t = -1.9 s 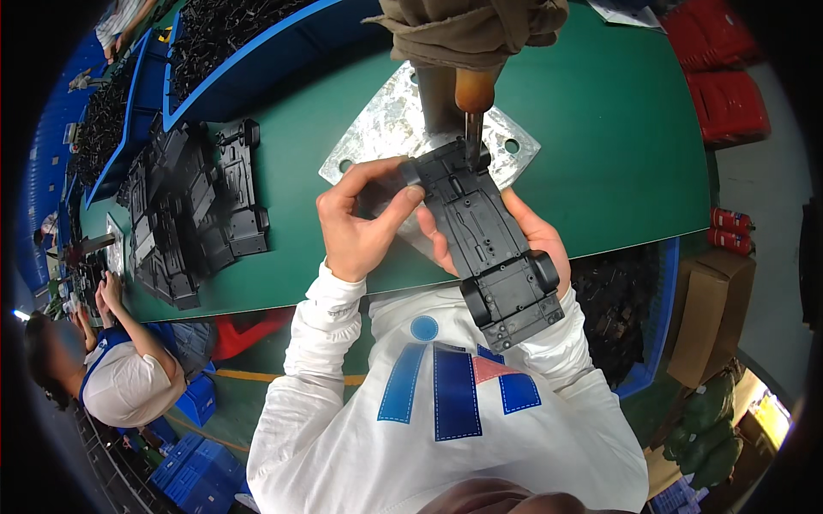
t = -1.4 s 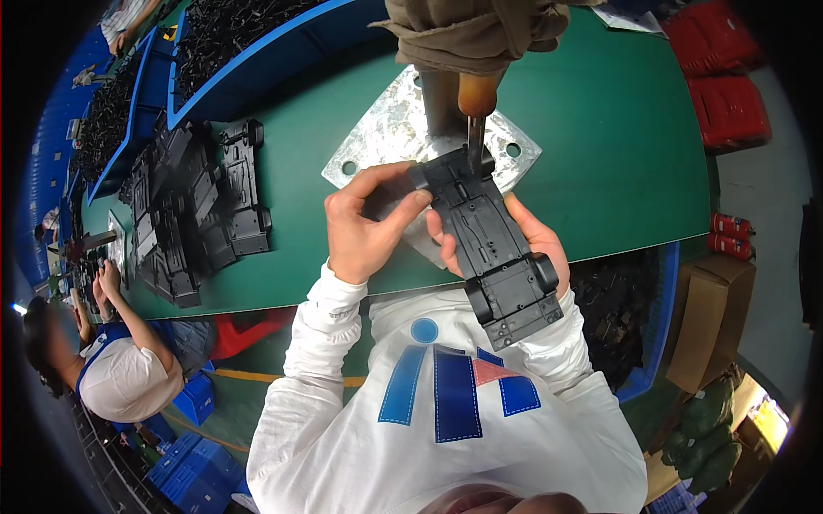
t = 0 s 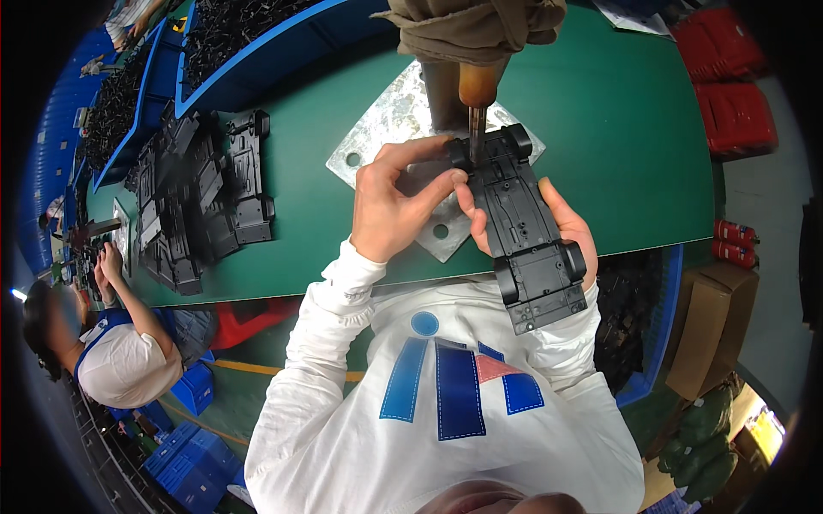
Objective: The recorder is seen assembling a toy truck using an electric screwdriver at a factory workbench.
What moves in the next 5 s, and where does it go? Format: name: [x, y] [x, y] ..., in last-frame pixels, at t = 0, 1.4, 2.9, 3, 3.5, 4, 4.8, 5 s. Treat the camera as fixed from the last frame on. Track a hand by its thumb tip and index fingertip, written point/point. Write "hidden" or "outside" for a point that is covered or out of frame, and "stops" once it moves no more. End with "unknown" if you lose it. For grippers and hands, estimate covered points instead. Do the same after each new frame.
left hand: [454, 177]/[442, 143] [454, 177]/[441, 143] [450, 176]/[438, 142] [450, 177]/[439, 141] [456, 177]/[442, 142] [456, 176]/[442, 141] [457, 177]/[442, 144] [458, 193]/[445, 162]
right hand: [544, 178]/[484, 165] [543, 178]/[481, 165] [545, 177]/[483, 164] [544, 177]/[482, 164] [544, 178]/[481, 165] [543, 177]/[480, 166] [543, 180]/[480, 172] [541, 194]/[482, 185]

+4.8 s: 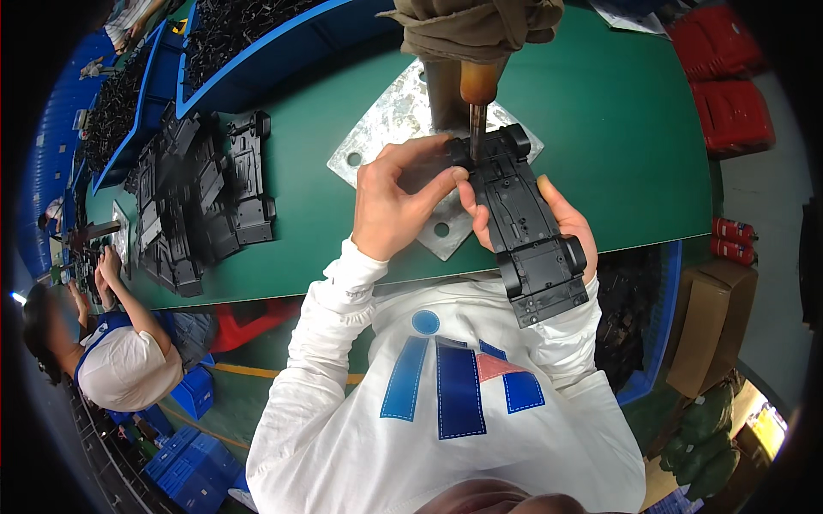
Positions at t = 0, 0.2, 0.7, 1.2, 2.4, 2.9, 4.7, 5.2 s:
black plastic toy truck chassis: [519, 225] [518, 236] [513, 281] [512, 368] [495, 271] [459, 261] [360, 254] hidden
left hand: [458, 175]/[443, 142] [459, 190]/[445, 160] [452, 278]/[432, 229] [462, 379]/[421, 381] [447, 277]/[422, 222] [446, 275]/[419, 210] [394, 289]/[353, 223] [121, 200]/[122, 203]
right hand: [542, 177]/[481, 169] [540, 191]/[482, 182] [562, 250]/[492, 235] [595, 364]/[545, 354] [529, 296]/[497, 241] [488, 300]/[466, 252] [381, 307]/[377, 217] [567, 284]/[561, 299]

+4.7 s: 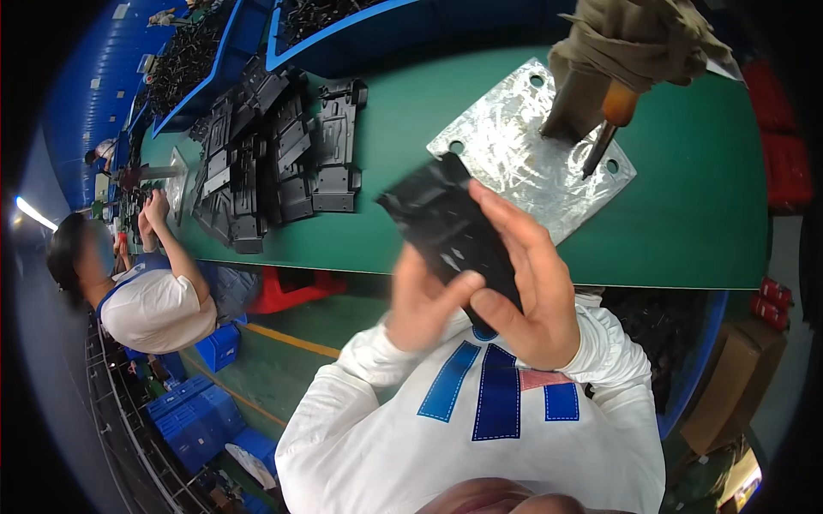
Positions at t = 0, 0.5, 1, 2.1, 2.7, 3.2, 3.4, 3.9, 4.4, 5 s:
left hand: [473, 281]/[443, 207] [180, 147]/[180, 151] [225, 53]/[216, 45] outside outside outside outside outside unknown
right hand: [471, 296]/[487, 204] [616, 310]/[608, 323] [637, 284]/[643, 298] [593, 342]/[570, 277] [595, 338]/[578, 270] [599, 336]/[582, 266] [604, 333]/[588, 265] [599, 332]/[582, 264] [596, 332]/[579, 265] [592, 327]/[571, 263]

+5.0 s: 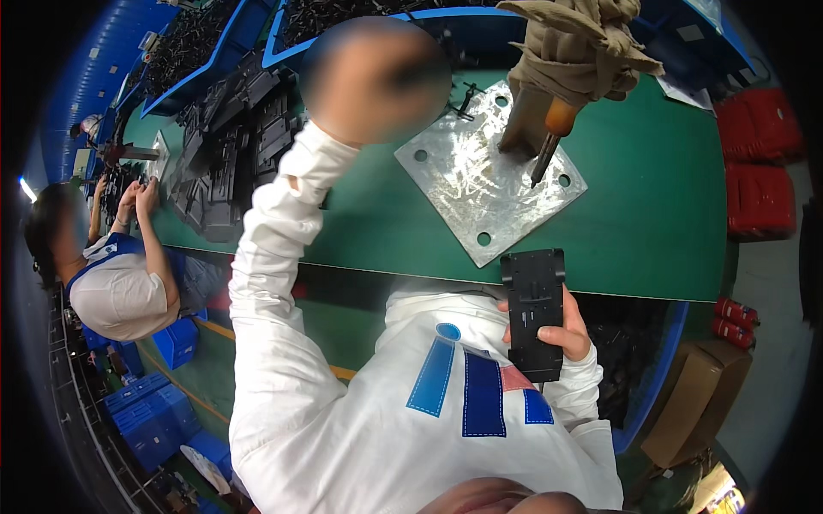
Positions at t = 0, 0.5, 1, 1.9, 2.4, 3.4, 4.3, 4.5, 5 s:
black plastic toy truck chassis: [535, 315] [519, 310] [507, 296] [515, 301] [534, 304] [504, 291] [503, 288] [502, 291] [501, 297]
handful of small black plastic parts: [435, 67] [455, 109] [426, 109] stops
small black plastic axle piece: hidden hidden hidden [452, 190] [469, 203] [486, 264] [492, 271] [491, 276] [488, 282]
left hand: [425, 91]/[421, 49] [416, 136]/[455, 80] [406, 141]/[405, 114] [431, 183]/[428, 171] [455, 231]/[463, 218] [472, 281]/[482, 262] [477, 288]/[487, 276] [476, 293]/[486, 283] [472, 299]/[481, 292]
right hand: [543, 332]/[526, 273] [540, 298]/[509, 265] [520, 292]/[495, 247] [516, 314]/[507, 258] [537, 308]/[532, 260] [510, 302]/[508, 239] [490, 304]/[510, 263] [489, 306]/[512, 270] [493, 310]/[510, 272]

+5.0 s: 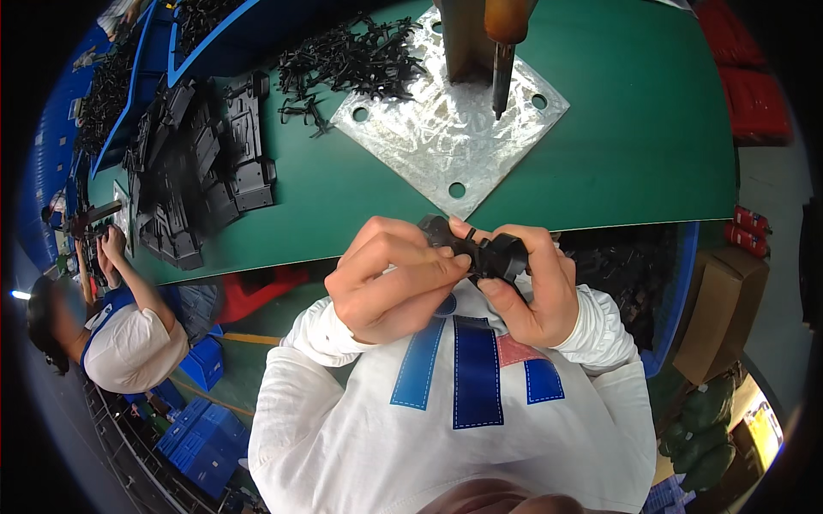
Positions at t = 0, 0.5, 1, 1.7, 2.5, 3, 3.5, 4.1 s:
black plastic toy truck chassis: [486, 261] [487, 268] [491, 265] [496, 258] [500, 260] [497, 258] [498, 261] [505, 261]
small black plastic axle piece: [467, 247] [469, 255] [474, 252] [476, 243] [481, 243] [480, 239] [481, 236] [487, 241]
left hand: [454, 268]/[458, 263] [457, 270]/[457, 274] [463, 269]/[466, 272] [454, 256]/[474, 256] [466, 256]/[474, 261] [457, 256]/[475, 253] [459, 256]/[475, 251] [472, 256]/[485, 254]
right hand: [481, 278]/[491, 229] [482, 283]/[490, 229] [477, 288]/[497, 231] [490, 280]/[501, 227] [491, 283]/[505, 231] [498, 278]/[501, 222] [500, 277]/[504, 227] [494, 274]/[508, 238]

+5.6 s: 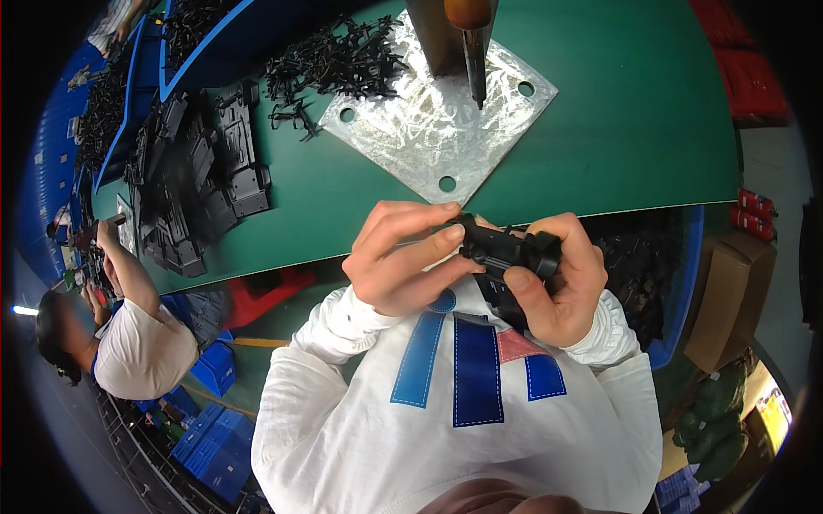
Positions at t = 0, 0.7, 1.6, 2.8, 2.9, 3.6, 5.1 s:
black plastic toy truck chassis: [504, 261] [499, 287] [519, 280] [516, 321] [518, 320] [504, 315] [499, 284]
left hand: [473, 260]/[462, 227] [451, 259]/[435, 234] [464, 301]/[467, 289] [458, 350]/[473, 314] [459, 346]/[468, 312] [462, 322]/[472, 317] [457, 301]/[432, 235]
right hand: [501, 267]/[522, 235] [489, 248]/[500, 238] [517, 240]/[491, 235] [474, 281]/[449, 286] [478, 287]/[451, 288] [483, 280]/[453, 241] [508, 342]/[484, 292]

